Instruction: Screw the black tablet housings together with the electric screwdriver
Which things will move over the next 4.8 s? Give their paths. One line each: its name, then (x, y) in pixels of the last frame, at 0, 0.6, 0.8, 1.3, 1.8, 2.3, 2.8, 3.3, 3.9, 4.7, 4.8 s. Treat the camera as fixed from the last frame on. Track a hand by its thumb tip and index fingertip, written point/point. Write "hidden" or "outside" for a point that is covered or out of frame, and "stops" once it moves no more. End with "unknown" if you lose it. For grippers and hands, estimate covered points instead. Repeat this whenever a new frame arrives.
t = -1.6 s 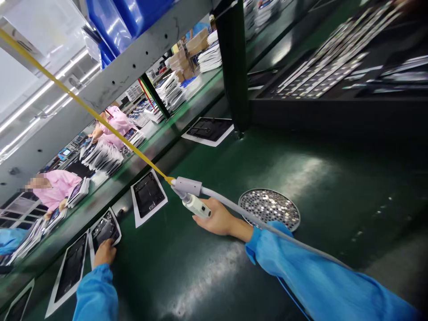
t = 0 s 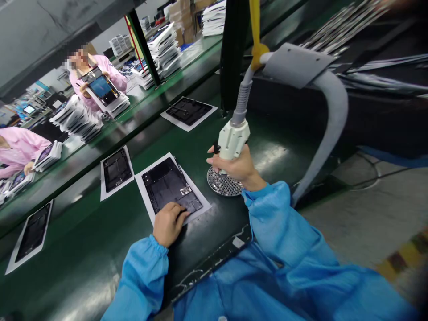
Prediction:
white electric screwdriver: (231, 143) (218, 143) (216, 143) (215, 145) (224, 144) (225, 143) (225, 143) (192, 167) (186, 179) (221, 144) (223, 143)
thin flex cable with small board: (181, 177) (172, 161) (151, 156) (160, 186) (172, 195) (174, 198) (173, 198) (170, 189) stops
left hand: (188, 210)/(187, 210) (184, 176)/(183, 179) (177, 175)/(175, 177) (170, 197)/(169, 198) (181, 215)/(183, 215) (184, 214)/(181, 217) (184, 221)/(184, 218) (186, 208)/(188, 203) (188, 209)/(190, 204) (187, 213)/(185, 206) (186, 214)/(185, 207)
right hand: (205, 159)/(210, 153) (200, 159)/(200, 152) (200, 159)/(200, 154) (199, 160)/(200, 154) (200, 161)/(204, 157) (202, 161)/(204, 157) (203, 161)/(205, 156) (173, 185)/(173, 179) (169, 195)/(169, 187) (196, 163)/(201, 158) (198, 162)/(202, 157)

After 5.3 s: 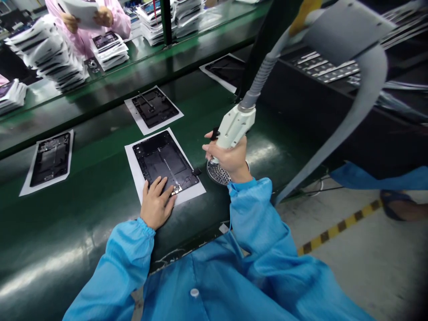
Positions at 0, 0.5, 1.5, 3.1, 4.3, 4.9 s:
white electric screwdriver: (234, 128) (231, 129) (183, 163) hidden (170, 158) (185, 146)
black tablet housing on white sheet: (165, 164) (165, 163) (154, 167) (79, 164) (27, 172) (27, 172)
black tablet housing on white sheet: (155, 106) (155, 106) (155, 106) (155, 106) (119, 113) (151, 149)
thin flex cable with small board: (168, 169) (168, 169) (168, 169) (92, 164) hidden hidden
thin flex cable with small board: (148, 103) (148, 103) (148, 103) (148, 103) hidden (144, 132)
left hand: (174, 196)/(174, 187) (173, 197)/(171, 186) (175, 195)/(176, 186) (62, 182)/(61, 192) (119, 143)/(123, 141) (153, 177)/(158, 175)
right hand: (202, 146)/(206, 139) (201, 146)/(205, 140) (160, 180)/(160, 172) unknown

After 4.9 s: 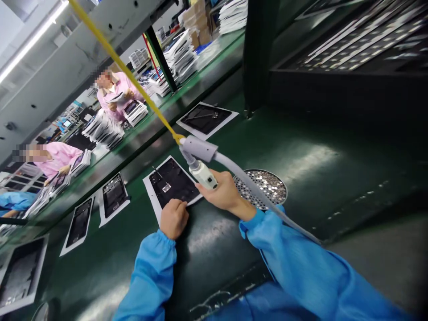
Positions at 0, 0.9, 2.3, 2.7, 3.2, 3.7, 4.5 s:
white electric screwdriver: (204, 176) (244, 145) (237, 149) (247, 149) (249, 150) (218, 174) (200, 193)
black tablet housing on white sheet: (173, 185) (187, 202) (187, 202) (187, 202) (187, 202) (184, 199) (178, 197)
thin flex cable with small board: (161, 179) (170, 188) (175, 198) (185, 208) (187, 209) (184, 206) (180, 202)
left hand: (184, 207)/(188, 204) (180, 201)/(178, 200) (187, 208)/(187, 208) (203, 222)/(204, 224) (205, 223)/(204, 224) (203, 226)/(205, 221) (204, 223)/(206, 217)
right hand: (197, 183)/(200, 183) (221, 163)/(222, 156) (219, 166)/(221, 160) (220, 168)/(222, 162) (218, 170)/(223, 164) (192, 194)/(195, 186) (183, 210)/(183, 203)

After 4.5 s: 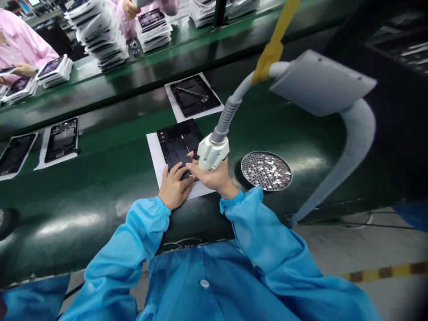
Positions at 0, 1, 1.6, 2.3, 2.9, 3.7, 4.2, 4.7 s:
white electric screwdriver: (213, 152) (251, 119) (272, 121) (264, 122) (224, 141) (216, 149) (249, 136) (241, 137)
black tablet housing on white sheet: (182, 150) (188, 152) (190, 153) (192, 152) (183, 153) (180, 154) (187, 161) (187, 162)
thin flex cable with small board: (187, 148) (187, 148) (187, 148) (187, 148) (187, 148) (187, 148) (187, 148) (190, 166)
left hand: (193, 183)/(196, 178) (191, 184)/(194, 179) (191, 187)/(194, 183) (191, 187)/(192, 180) (192, 185)/(192, 178) (194, 186)/(194, 177) (188, 195)/(187, 185) (169, 177)/(164, 184)
right hand: (186, 163)/(187, 156) (220, 133)/(223, 127) (230, 136)/(234, 129) (226, 137)/(231, 132) (190, 156)/(193, 148) (186, 164)/(188, 155) (206, 150)/(210, 140) (204, 151)/(209, 147)

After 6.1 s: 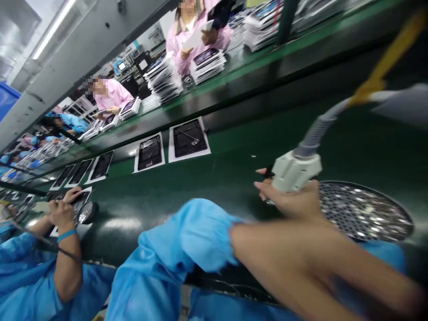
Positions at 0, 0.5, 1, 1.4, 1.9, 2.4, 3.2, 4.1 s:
white electric screwdriver: (294, 172) (292, 174) (287, 172) (271, 169) (264, 170) (327, 154) (410, 145) (371, 148)
black tablet housing on white sheet: (189, 138) (189, 138) (189, 138) (179, 137) (186, 141) (231, 170) (242, 181) (241, 184)
thin flex cable with small board: (187, 136) (187, 136) (187, 136) (179, 134) (187, 137) (237, 161) (250, 174) (242, 170)
right hand: (252, 181)/(261, 184) (250, 182)/(264, 191) (253, 180)/(257, 179) (251, 178)/(253, 179) (248, 178)/(247, 175) (289, 167)/(292, 168) (328, 160)/(334, 157) (314, 163)/(318, 157)

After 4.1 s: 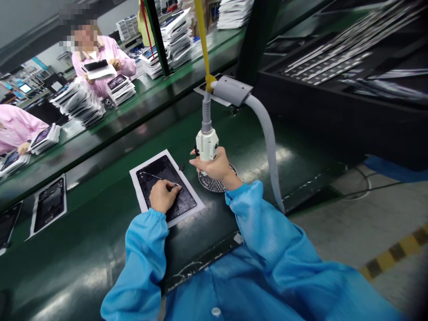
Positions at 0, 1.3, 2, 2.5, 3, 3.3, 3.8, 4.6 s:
white electric screwdriver: (207, 145) (210, 145) (210, 146) (182, 165) (179, 174) (179, 174) (175, 169) (209, 144)
black tablet housing on white sheet: (166, 188) (166, 188) (168, 188) (163, 178) (161, 178) (160, 178) (159, 179) (165, 180)
thin flex cable with small board: (158, 178) (168, 193) (165, 193) (158, 180) stops
left hand: (179, 187)/(174, 188) (177, 211)/(174, 214) (175, 219)/(179, 216) (179, 205)/(181, 201) (180, 205)/(182, 200) (179, 205)/(182, 200) (178, 204)/(180, 200) (176, 207)/(176, 201)
right hand: (190, 161)/(192, 156) (189, 162)/(192, 157) (188, 163)/(193, 158) (163, 182)/(164, 174) (160, 190)/(163, 183) (161, 191)/(163, 185) (159, 188)/(163, 184) (187, 163)/(192, 156)

